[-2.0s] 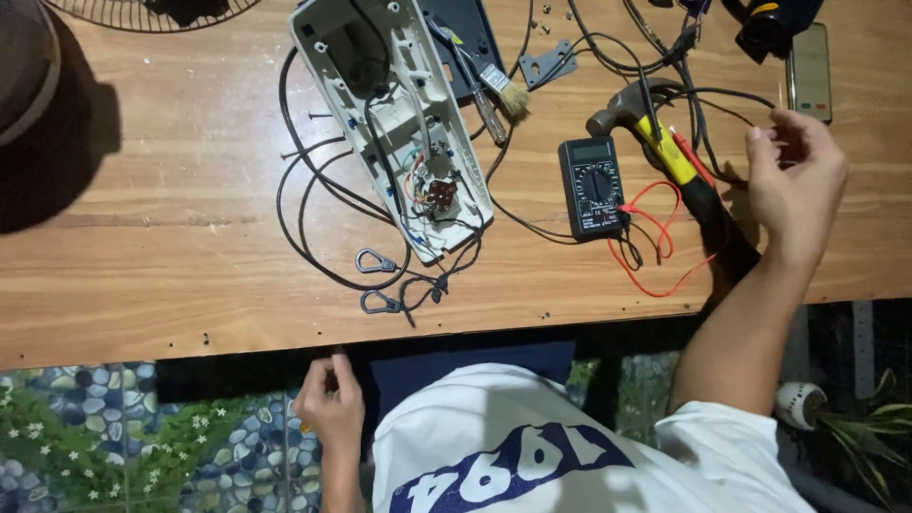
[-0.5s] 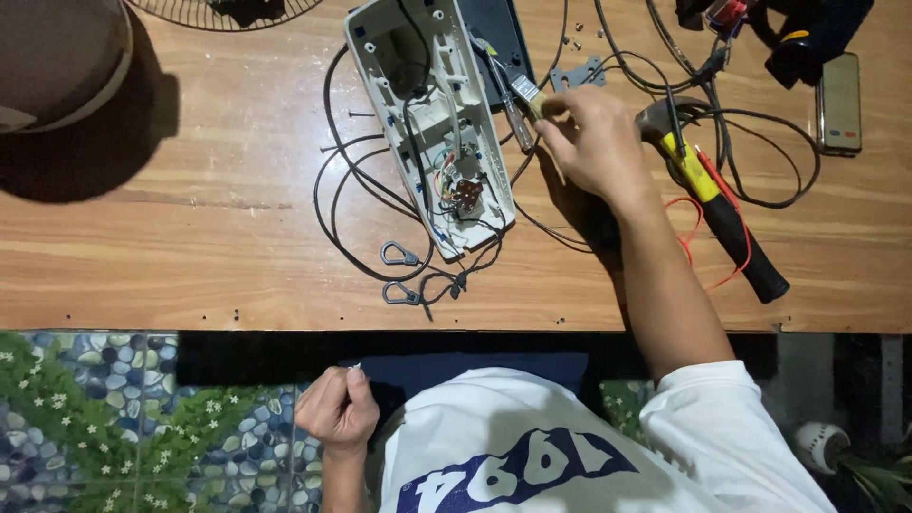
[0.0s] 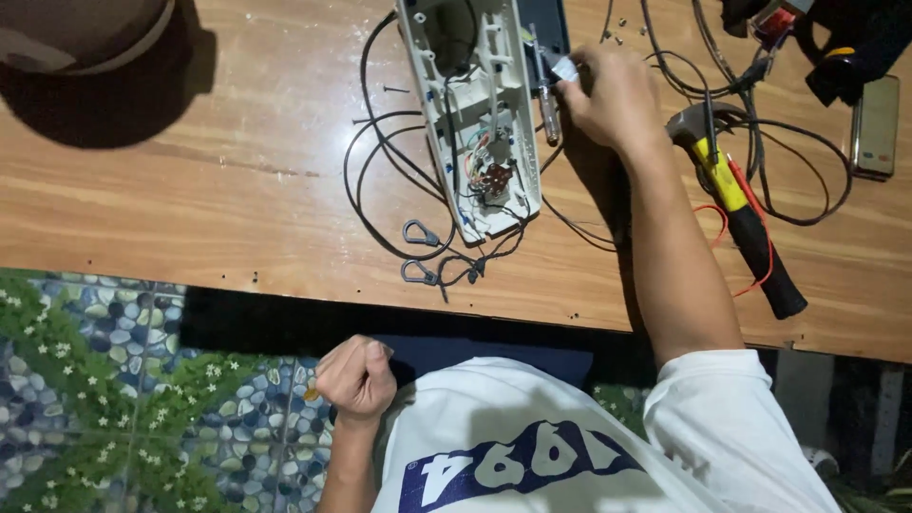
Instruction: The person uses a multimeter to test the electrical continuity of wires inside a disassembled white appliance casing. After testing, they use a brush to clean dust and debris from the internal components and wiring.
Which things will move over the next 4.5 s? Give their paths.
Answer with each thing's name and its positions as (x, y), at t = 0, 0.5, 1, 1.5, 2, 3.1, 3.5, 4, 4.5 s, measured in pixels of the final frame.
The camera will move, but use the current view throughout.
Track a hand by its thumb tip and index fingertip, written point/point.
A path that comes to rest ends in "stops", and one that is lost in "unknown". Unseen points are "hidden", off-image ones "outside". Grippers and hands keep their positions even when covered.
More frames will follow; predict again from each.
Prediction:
small paintbrush with dark handle: (559, 63) (682, 100) (481, 219) (543, 186) (554, 176) (554, 200) (562, 213) (590, 172) (598, 159)
white appliance casing with wiring: (470, 97) (470, 97) (470, 97) (470, 97) (463, 100) (471, 104) (483, 107) (505, 102) (508, 101)
left hand: (371, 337)/(386, 355) (372, 318)/(386, 336) (376, 308)/(397, 334) (379, 216)/(412, 204) (404, 166)/(442, 138) (395, 149)/(457, 119) (395, 152)/(453, 111) (431, 148)/(481, 114) (438, 151)/(480, 120)
right hand: (572, 83)/(578, 59) (683, 86)/(710, 35) (479, 222)/(463, 191) (513, 191)/(526, 158) (518, 171)/(520, 193) (517, 231)/(534, 239) (547, 224)/(554, 253) (586, 199)/(586, 149) (594, 176)/(607, 148)

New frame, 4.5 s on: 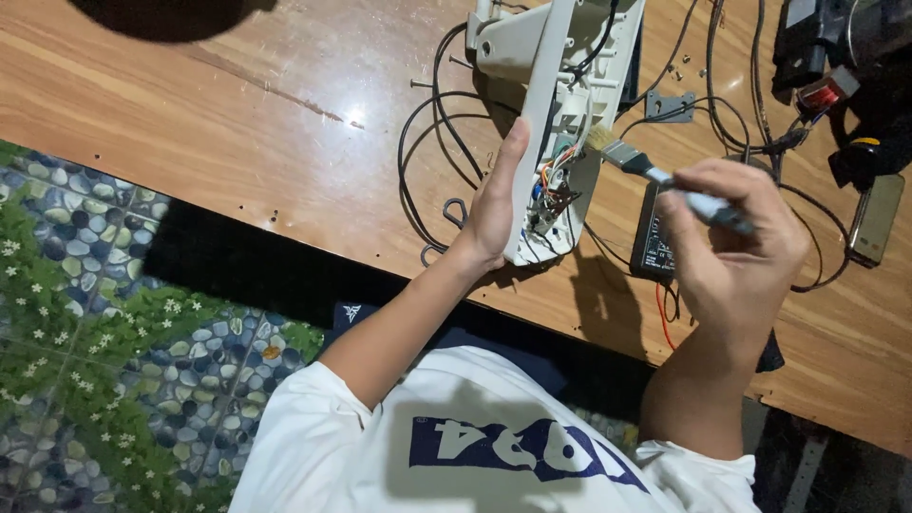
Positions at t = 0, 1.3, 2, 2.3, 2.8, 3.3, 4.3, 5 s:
small paintbrush with dark handle: (667, 180) (638, 189) (621, 243) (633, 258) (657, 292) (597, 267) (534, 305) (614, 260)
white appliance casing with wiring: (573, 105) (569, 109) (569, 111) (568, 112) (562, 110) (565, 109) (556, 106) (549, 96)
left hand: (517, 134)/(547, 116) (516, 140)/(554, 130) (519, 140)/(553, 132) (516, 141)/(549, 130) (509, 134)/(541, 112) (513, 131)/(536, 106) (495, 125)/(515, 99) (477, 120)/(484, 82)
right hand: (663, 194)/(688, 170) (653, 198)/(649, 181) (640, 238)/(627, 240) (667, 246)/(654, 244) (691, 272)/(666, 277) (565, 257)/(565, 258) (524, 309)/(521, 306) (576, 256)/(593, 225)

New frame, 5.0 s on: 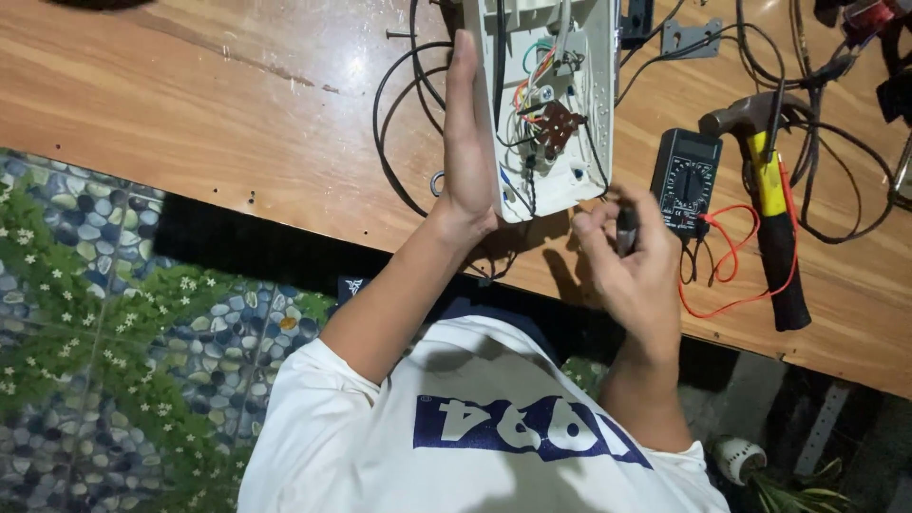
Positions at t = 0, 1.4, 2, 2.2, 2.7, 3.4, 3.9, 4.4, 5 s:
small paintbrush with dark handle: (626, 228) (584, 234) (588, 239) (643, 240) (746, 183) (664, 144) (658, 138) (593, 187) (656, 226)
left hand: (461, 72)/(474, 23) (457, 63)/(523, 14) (440, 65)/(480, 10) (443, 68)/(473, 10) (458, 64)/(515, 6) (491, 81)/(518, 42) (496, 78)/(528, 32) (481, 84)/(495, 47) (480, 87)/(495, 45)
right hand: (583, 224)/(603, 188) (564, 222)/(565, 211) (551, 233)/(561, 228) (599, 232)/(602, 207) (798, 187)/(781, 148) (685, 109)/(659, 128) (678, 117)/(658, 128) (610, 175)/(597, 181) (711, 248)/(702, 226)

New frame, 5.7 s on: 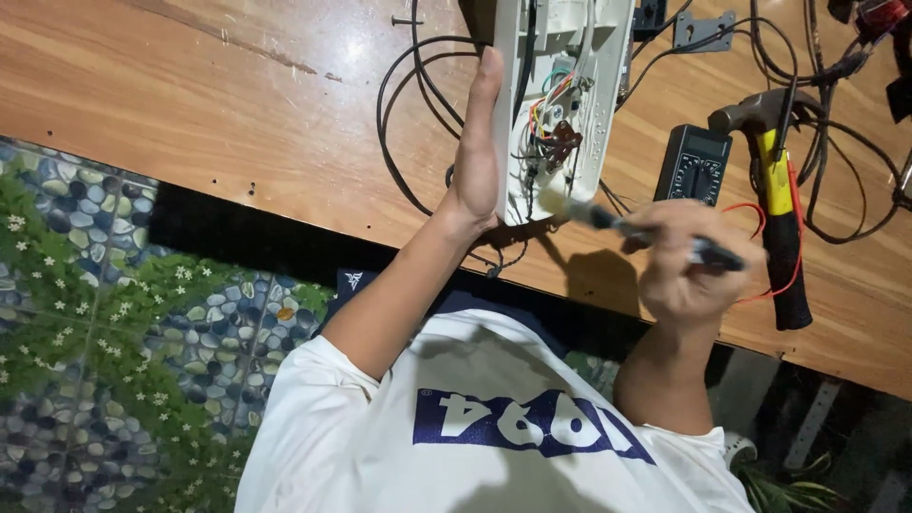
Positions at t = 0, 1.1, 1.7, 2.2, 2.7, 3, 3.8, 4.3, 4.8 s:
small paintbrush with dark handle: (634, 231) (673, 231) (649, 181) (651, 151) (664, 129) (654, 132) (653, 157) (648, 192) (639, 215)
white appliance casing with wiring: (563, 47) (562, 52) (571, 55) (569, 64) stops
left hand: (485, 86)/(496, 49) (484, 85)/(505, 46) (495, 82)/(542, 51) (499, 90)/(546, 63) (498, 88)/(547, 67) (499, 90)/(541, 65) (497, 91)/(539, 65) (500, 87)/(545, 66) (500, 87)/(547, 69)
right hand: (659, 217)/(643, 225) (701, 240)/(691, 218) (666, 155)/(642, 171) (654, 128)/(638, 138) (670, 116)/(657, 120) (660, 116)/(643, 127) (662, 147)/(650, 145) (663, 176)/(645, 182) (658, 187)/(636, 203)

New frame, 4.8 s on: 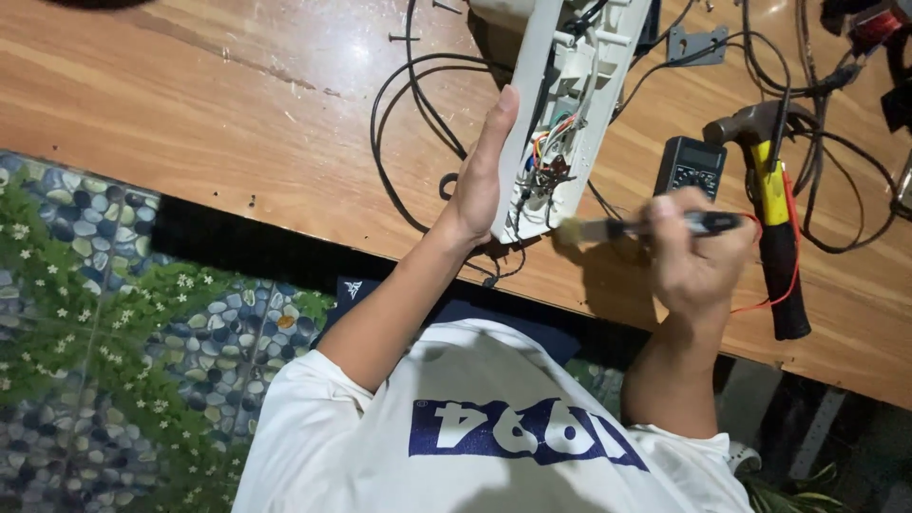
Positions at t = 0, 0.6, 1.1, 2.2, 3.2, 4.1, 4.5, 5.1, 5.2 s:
small paintbrush with dark handle: (644, 228) (639, 236) (637, 243) (648, 172) (619, 162) (649, 171) (616, 183) (615, 189) (623, 171)
white appliance casing with wiring: (573, 83) (572, 83) (575, 83) (582, 73) (566, 17) (589, 16) stops
left hand: (506, 104)/(552, 84) (505, 103)/(550, 80) (521, 101)/(556, 87) (512, 86)/(565, 63) outside/(590, 24) (514, 15)/outside (509, 23)/(590, 25) (507, 24)/(581, 14) (508, 22)/(575, 15)
right hand: (663, 201)/(641, 216) (651, 253)/(632, 238) (639, 245)/(637, 234) (667, 152)/(654, 160) (628, 125)/(606, 184) (667, 152)/(631, 175) (616, 169)/(589, 196) (615, 186)/(585, 198) (619, 182)/(604, 166)

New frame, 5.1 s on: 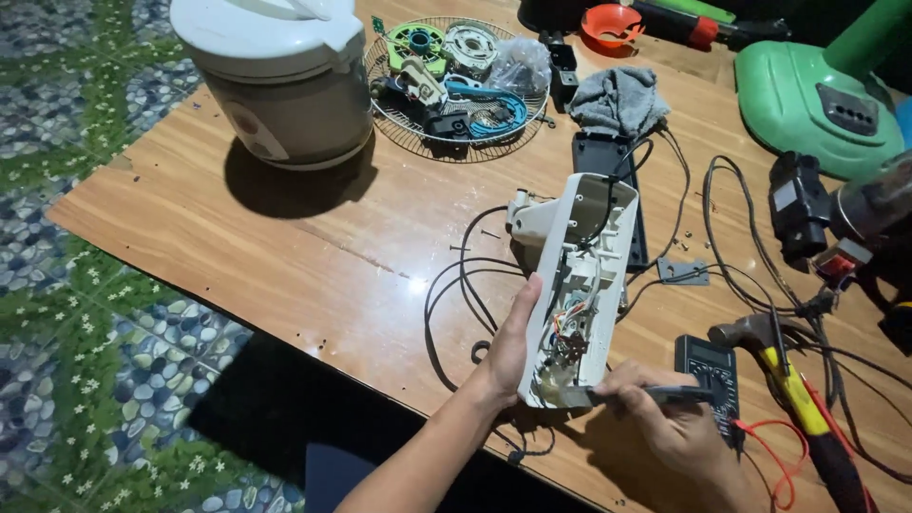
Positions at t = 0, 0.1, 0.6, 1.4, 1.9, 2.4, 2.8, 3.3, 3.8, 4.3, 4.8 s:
small paintbrush with dark handle: (621, 393) (626, 380) (621, 389) (637, 398) (634, 404) (644, 403) (680, 387) (655, 381) (640, 366) (645, 366) (649, 370)
right hand: (620, 391)/(599, 400) (625, 389)/(610, 376) (616, 398)/(603, 399) (630, 401)/(621, 410) (626, 407)/(615, 418) (633, 407)/(627, 422) (667, 384)/(657, 381) (641, 379)/(634, 383) (626, 359)/(628, 370) (633, 359)/(630, 363) (640, 361)/(631, 360)

